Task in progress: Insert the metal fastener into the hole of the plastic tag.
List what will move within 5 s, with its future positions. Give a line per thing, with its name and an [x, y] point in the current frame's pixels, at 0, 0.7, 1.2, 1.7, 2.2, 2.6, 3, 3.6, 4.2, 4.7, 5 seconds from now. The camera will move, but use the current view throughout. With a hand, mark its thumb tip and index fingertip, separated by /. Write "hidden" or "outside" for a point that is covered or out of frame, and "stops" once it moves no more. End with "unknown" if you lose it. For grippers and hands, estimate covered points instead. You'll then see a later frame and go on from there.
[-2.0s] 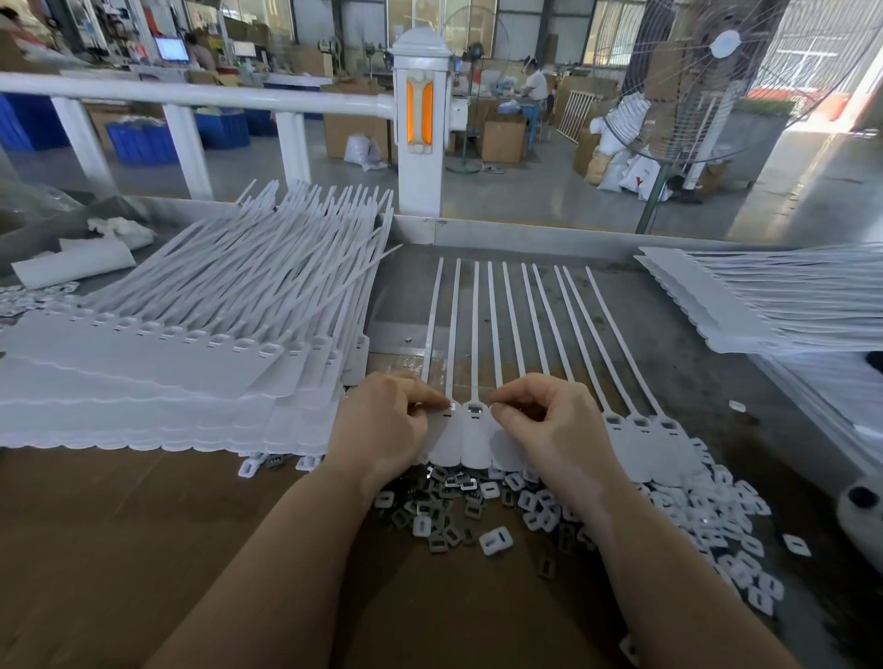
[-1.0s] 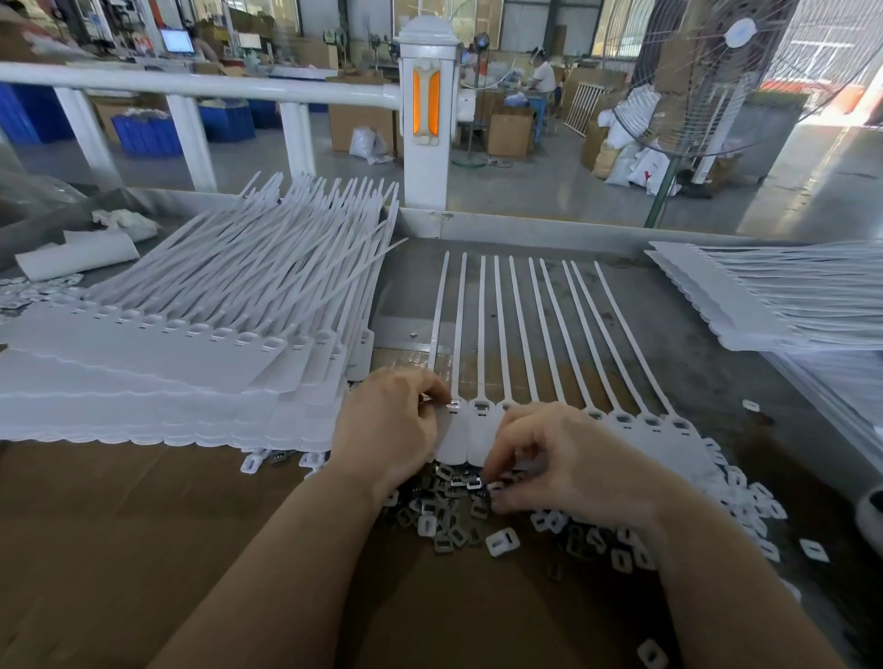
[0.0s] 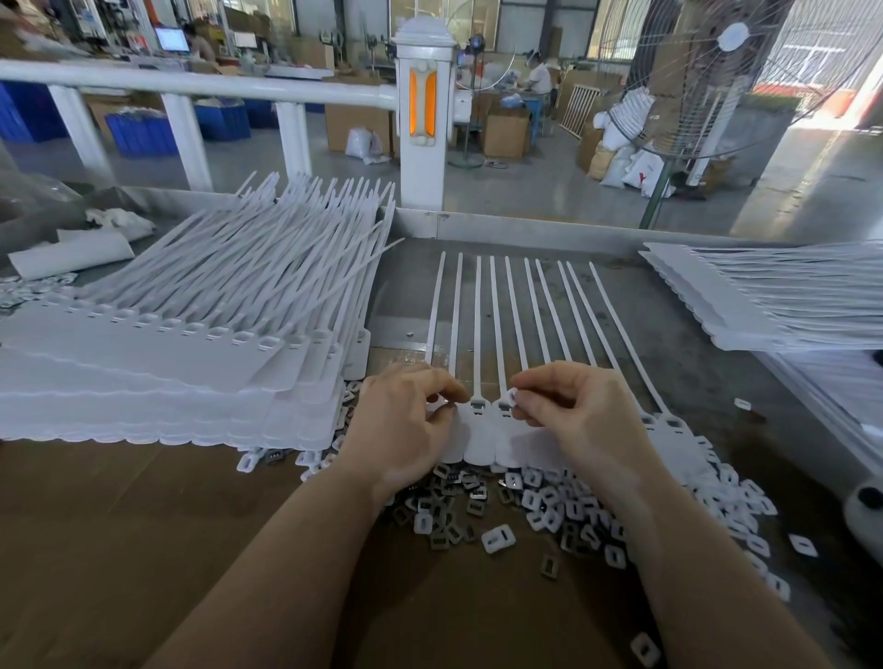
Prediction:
small white slotted fastener: [509, 397] [486, 396] [480, 400] [494, 399] [476, 403] stops
left hand: [456, 396]/[479, 392] [491, 406]/[493, 380] [481, 393]/[486, 374] [449, 385]/[459, 375] [455, 397]/[460, 381] [455, 399]/[459, 384] stops
right hand: [512, 392]/[505, 381] [484, 413]/[479, 394] [484, 404]/[471, 392] [503, 392]/[492, 386] [482, 392]/[476, 392] [490, 397]/[473, 390] [483, 390]/[477, 389] [483, 400]/[468, 391] [502, 408]/[474, 386] [500, 412]/[468, 386] [512, 414]/[474, 385]

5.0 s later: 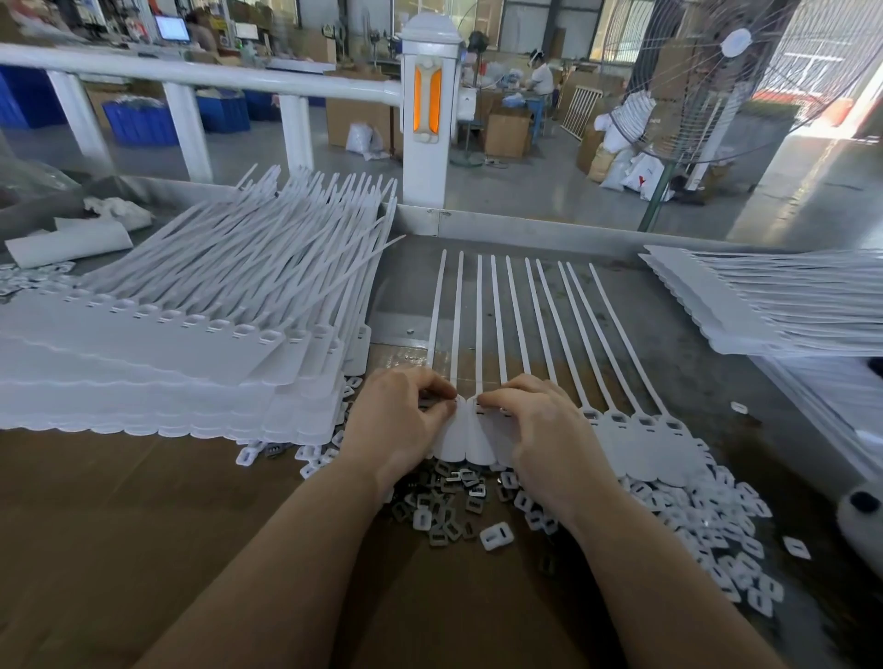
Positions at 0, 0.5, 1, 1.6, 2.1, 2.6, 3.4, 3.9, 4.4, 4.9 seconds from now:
small white slotted fastener: hidden hidden hidden [527, 478] [543, 463] [529, 399] [506, 401] stops
right hand: [511, 411]/[474, 382] [501, 410]/[471, 379] [528, 377]/[515, 373] [526, 476]/[514, 473] [528, 446]/[530, 457] [532, 387]/[520, 387] [514, 384]/[497, 385] [524, 389]/[499, 385] [516, 409]/[486, 387] [537, 406]/[497, 389]

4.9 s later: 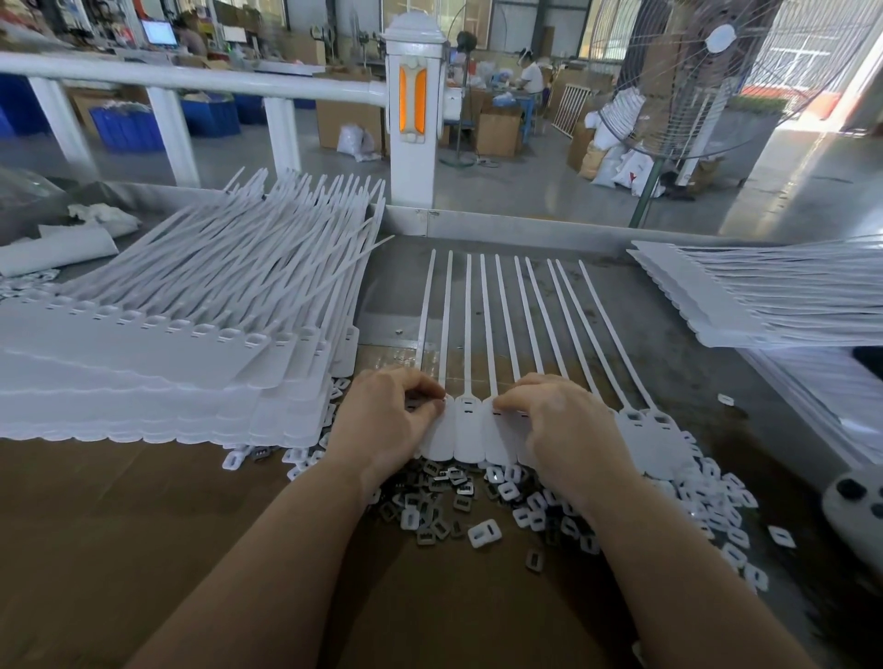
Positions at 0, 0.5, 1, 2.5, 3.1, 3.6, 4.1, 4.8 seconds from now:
small white slotted fastener: hidden hidden hidden [542, 452] [522, 389] [529, 391] [531, 389] [527, 382]
right hand: [524, 402]/[485, 387] [520, 406]/[497, 400] [534, 434]/[518, 436] [526, 445]/[528, 450] [524, 383]/[512, 372] [538, 381]/[526, 371] [539, 381]/[530, 376] [529, 379]/[524, 367]

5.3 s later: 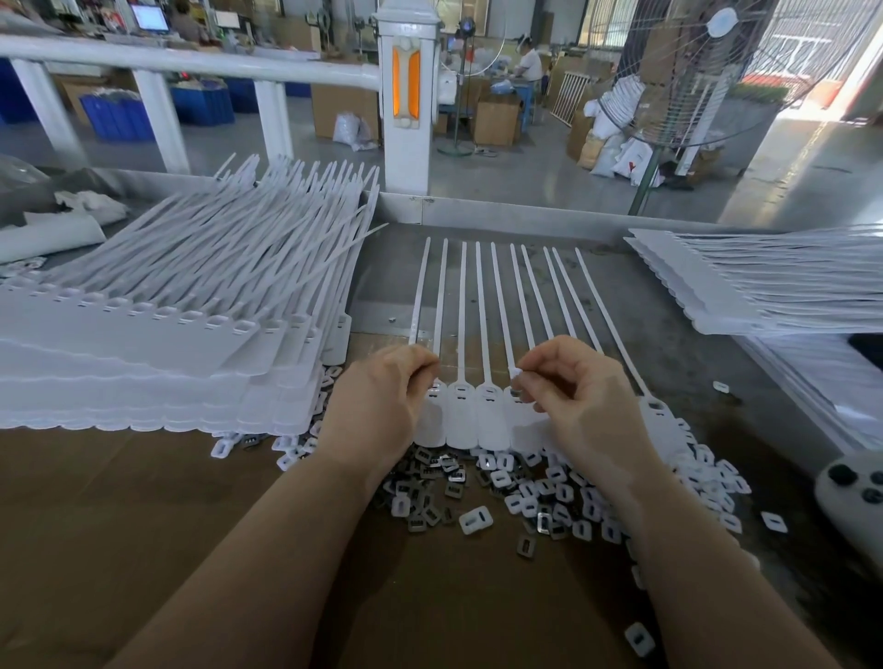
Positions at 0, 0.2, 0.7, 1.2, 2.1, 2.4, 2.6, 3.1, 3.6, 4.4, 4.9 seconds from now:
small white slotted fastener: [516, 372] [500, 377] [485, 383] [483, 383] [482, 385] [525, 380] [518, 391] stops
left hand: [435, 358]/[441, 352] [461, 374]/[469, 358] [481, 387]/[493, 369] [478, 386]/[487, 371] [485, 384]/[488, 371] [457, 376]/[465, 372] [457, 384]/[464, 366] stops
right hand: [516, 374]/[513, 372] [503, 385]/[497, 378] [489, 389]/[485, 385] [491, 387]/[483, 374] [491, 388]/[487, 383] [534, 376]/[531, 379] [527, 383]/[523, 387] [533, 373]/[524, 380] [524, 374]/[518, 378] [521, 373]/[510, 376] [537, 380]/[510, 368]

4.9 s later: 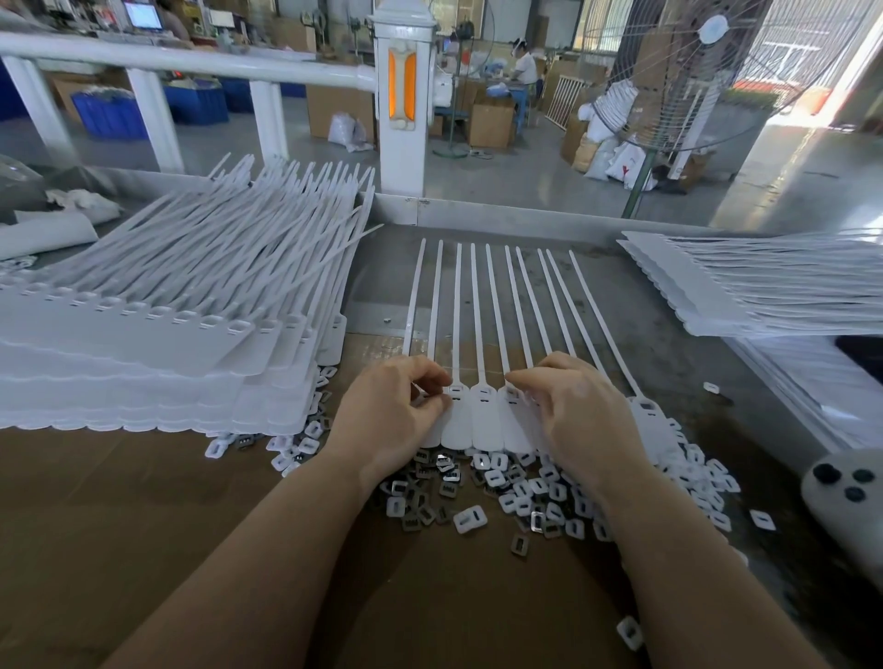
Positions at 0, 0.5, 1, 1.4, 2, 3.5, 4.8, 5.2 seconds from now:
left hand: [451, 388]/[458, 371] [451, 390]/[458, 370] [452, 392]/[453, 376] [451, 390]/[453, 376] [451, 383]/[456, 378] [652, 566]/[644, 448] [671, 540]/[676, 457] [701, 598]/[703, 532]
right hand: [530, 380]/[503, 368] [530, 398]/[497, 378] [539, 399]/[496, 369] [532, 384]/[501, 383] [545, 395]/[508, 384] [597, 334]/[574, 309] [614, 318]/[592, 297] [619, 316]/[597, 290]

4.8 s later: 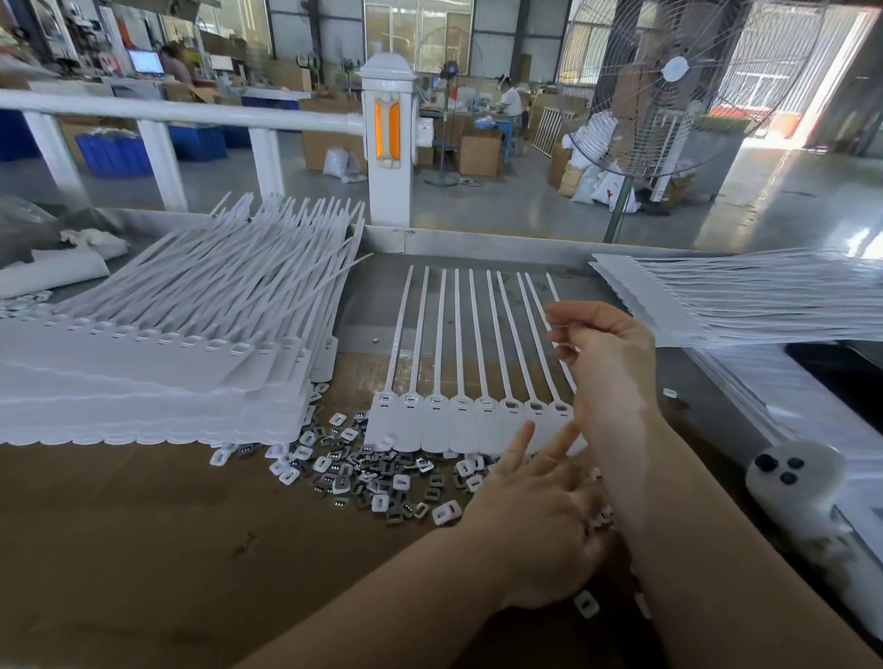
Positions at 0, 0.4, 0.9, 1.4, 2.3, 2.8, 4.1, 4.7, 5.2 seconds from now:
small white slotted fastener: hidden hidden hidden hidden hidden hidden [533, 485] [469, 384] [486, 377]
left hand: [621, 520]/[627, 449] [647, 569]/[654, 516] [606, 505]/[629, 466] [656, 542]/[635, 530] [455, 560]/[489, 483] [487, 445]/[489, 444] [551, 487]/[540, 469] [467, 382]/[472, 382] [469, 392]/[481, 386]
right hand: [571, 330]/[547, 312] [575, 328]/[550, 306] [580, 330]/[555, 309] [585, 320]/[561, 298] [567, 332]/[539, 317] [562, 339]/[534, 322] [557, 363]/[526, 352] [478, 380]/[465, 368] [487, 375]/[477, 364]

